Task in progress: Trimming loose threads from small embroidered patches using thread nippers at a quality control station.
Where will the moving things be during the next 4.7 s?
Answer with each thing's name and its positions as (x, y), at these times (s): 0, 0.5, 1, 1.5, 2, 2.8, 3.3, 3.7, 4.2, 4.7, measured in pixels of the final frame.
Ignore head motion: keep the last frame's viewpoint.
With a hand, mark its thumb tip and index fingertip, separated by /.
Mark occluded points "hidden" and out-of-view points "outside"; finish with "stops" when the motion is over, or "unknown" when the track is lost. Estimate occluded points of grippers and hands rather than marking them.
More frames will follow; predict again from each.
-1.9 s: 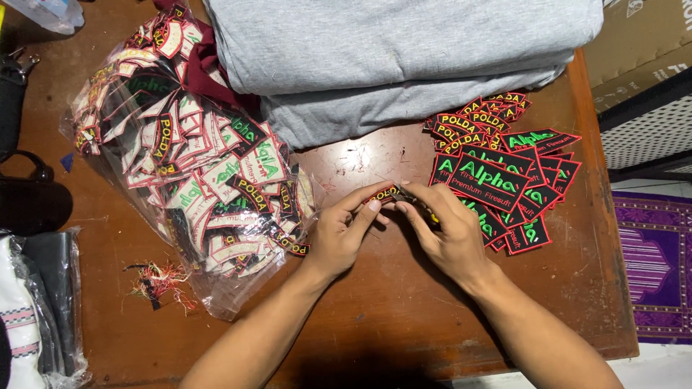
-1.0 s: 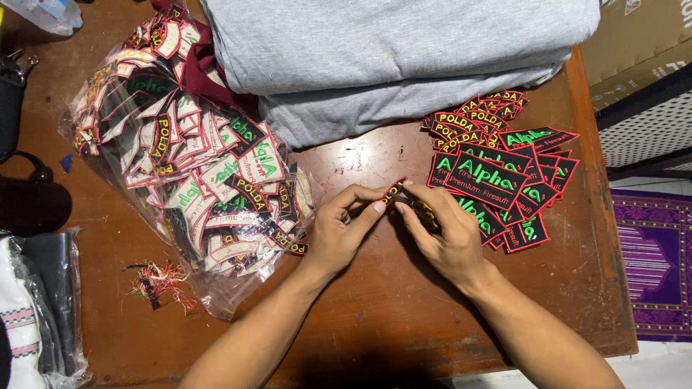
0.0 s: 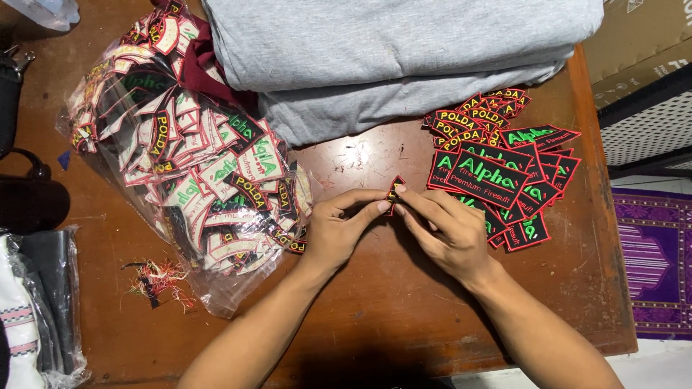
black and yellow thread nippers: (419, 215) (419, 218) (418, 219) (420, 217) (411, 215) (421, 199) stops
left hand: (388, 202)/(389, 191) (388, 203)/(390, 192) (387, 203)/(389, 192) (389, 207)/(389, 190) (381, 199)/(380, 174) (386, 203)/(387, 190) stops
right hand: (403, 206)/(396, 194) (403, 205)/(393, 196) (404, 207)/(393, 196) (407, 204)/(396, 196) (403, 208)/(394, 199) (411, 199)/(401, 187) (412, 201)/(400, 192) (414, 199)/(400, 194) (421, 196)/(399, 195) (413, 198)/(402, 195)

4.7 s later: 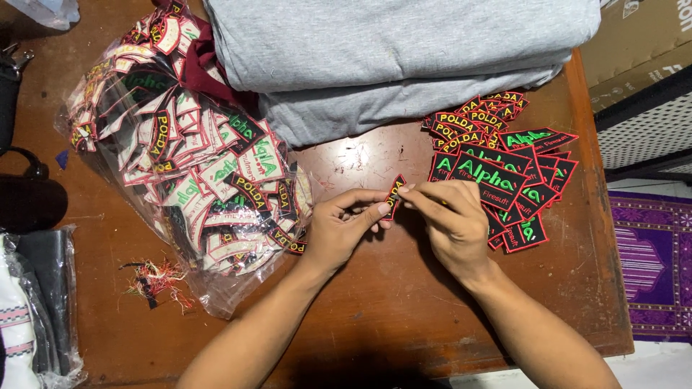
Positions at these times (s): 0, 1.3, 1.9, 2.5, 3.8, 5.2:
left hand: (387, 207)/(387, 194) (385, 206)/(384, 191) (387, 207)/(387, 194) (378, 197)/(385, 199) stops
right hand: (414, 200)/(402, 196) (417, 200)/(404, 189) (415, 200)/(402, 189) (405, 204)/(395, 194) stops

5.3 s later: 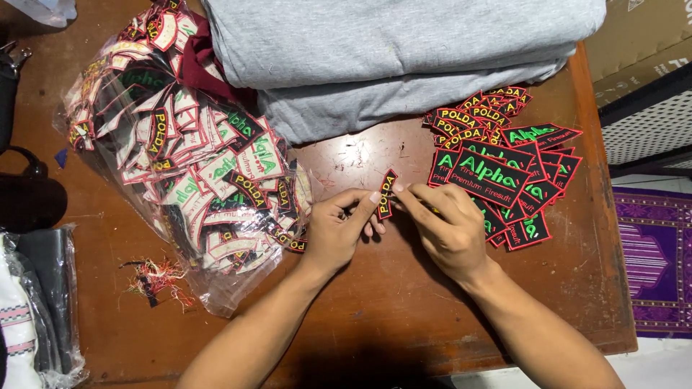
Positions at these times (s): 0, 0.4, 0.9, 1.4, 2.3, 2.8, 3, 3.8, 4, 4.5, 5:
black and yellow thread nippers: (422, 204) (420, 205) (416, 200) (414, 200) (414, 199) (416, 200) (416, 201) (434, 189) (438, 194) stops
left hand: (377, 194)/(386, 201) (384, 205)/(390, 197) (379, 197)/(385, 197) (378, 196)/(386, 197) (379, 202)/(386, 202) (380, 205)/(387, 206) (380, 204)/(388, 206) (377, 197)/(386, 194) (384, 203)/(390, 203) (396, 220)/(392, 209) (388, 214)/(392, 202)
right hand: (407, 204)/(398, 194) (412, 202)/(398, 197) (414, 199)/(397, 193) (413, 200)/(394, 194) (409, 198)/(395, 195) (410, 197)/(395, 198) (409, 198)/(394, 199) (433, 181)/(416, 167) (414, 188)/(409, 180) (406, 196)/(405, 196) (408, 197)/(409, 196)

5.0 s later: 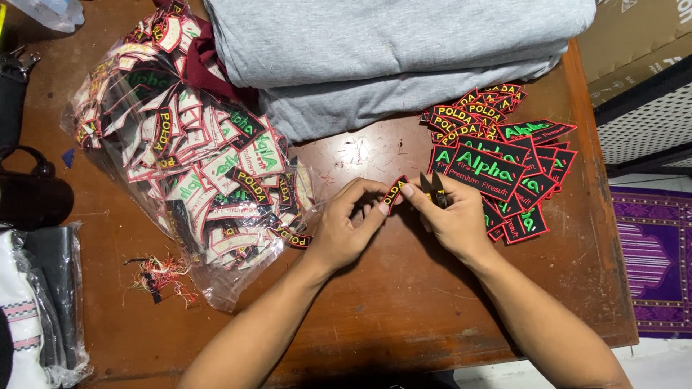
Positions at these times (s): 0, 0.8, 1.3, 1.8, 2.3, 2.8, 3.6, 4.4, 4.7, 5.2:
curved black POLDA patch with red border: (394, 193) (399, 190) (385, 180) (389, 183) (389, 180) (389, 184) (388, 180) (385, 181) (387, 180) (401, 203)
black and yellow thread nippers: (435, 191) (440, 185) (414, 197) (415, 204) (416, 202) (422, 201) (414, 198) (408, 201) (413, 196) (436, 184)
left hand: (386, 206)/(391, 194) (385, 200)/(392, 195) (379, 192)/(382, 192) (379, 196)/(382, 195) (380, 195)/(383, 196) (380, 196)/(384, 198) (376, 193)/(381, 193) (377, 194)/(381, 196) (376, 193)/(381, 197) (393, 211)/(397, 201)
right hand: (407, 190)/(408, 189) (411, 179)/(410, 181) (396, 202)/(396, 182) (403, 201)/(398, 185) (402, 200)/(398, 185) (412, 202)/(398, 193) (403, 201)/(393, 191) (404, 200)/(393, 195) (403, 197)/(397, 189) (411, 182)/(413, 189)

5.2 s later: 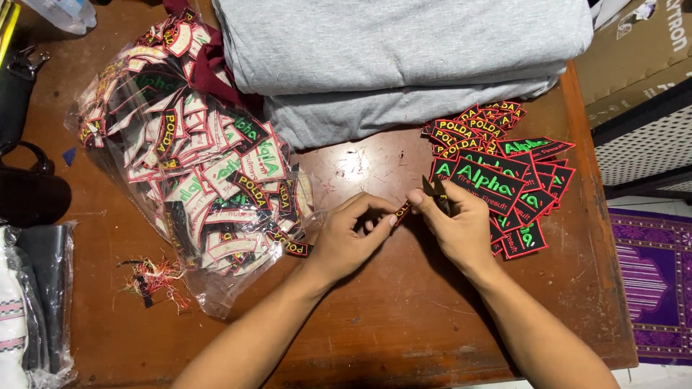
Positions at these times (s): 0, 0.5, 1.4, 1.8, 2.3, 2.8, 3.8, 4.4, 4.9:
curved black POLDA patch with red border: (401, 212) (398, 206) (387, 191) (386, 191) (386, 190) (386, 191) (393, 210) (381, 206) (381, 200)
black and yellow thread nippers: (437, 194) (433, 200) (415, 204) (415, 206) (416, 205) (415, 206) (427, 225) (420, 209) (414, 202)
left hand: (393, 220)/(398, 210) (390, 213)/(397, 211) (375, 197)/(387, 194) (375, 197)/(387, 194) (375, 198)/(388, 194) (376, 199)/(387, 194) (392, 207)/(396, 200) (377, 209)/(380, 204) (376, 200)/(379, 194)
right hand: (412, 192)/(413, 198) (406, 197)/(408, 200) (398, 204)/(394, 187) (396, 206)/(394, 189) (399, 205)/(398, 185) (399, 205)/(397, 187) (395, 213)/(389, 213) (400, 209)/(404, 186) (406, 206)/(404, 186)

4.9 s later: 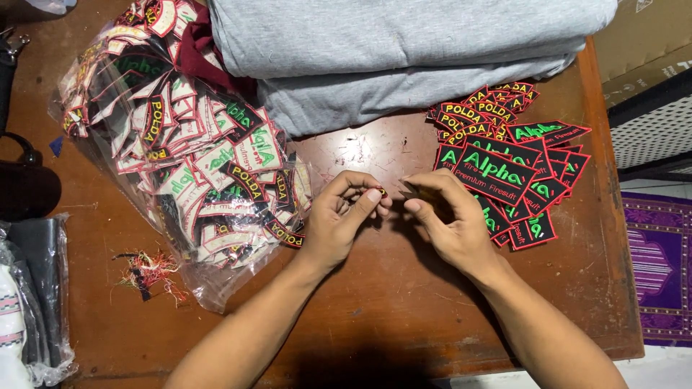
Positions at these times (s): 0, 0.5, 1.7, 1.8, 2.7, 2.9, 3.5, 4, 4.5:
curved black POLDA patch with red border: (382, 193) (384, 203) (390, 205) (390, 205) (390, 209) (390, 205) (386, 192) (386, 198) (388, 200)
left hand: (377, 194)/(380, 187) (382, 201)/(393, 204) (389, 204)/(395, 203) (388, 202)/(396, 202) (388, 204)/(395, 210) (386, 203)/(391, 204) (389, 197)/(395, 187) (390, 201)/(388, 191) (390, 202)/(387, 191)
right hand: (409, 199)/(406, 178) (404, 210)/(401, 195) (403, 209)/(400, 199) (403, 209)/(400, 199) (401, 212)/(399, 199) (404, 208)/(401, 194) (406, 195)/(404, 182) (402, 201)/(400, 189) (402, 203)/(401, 192)

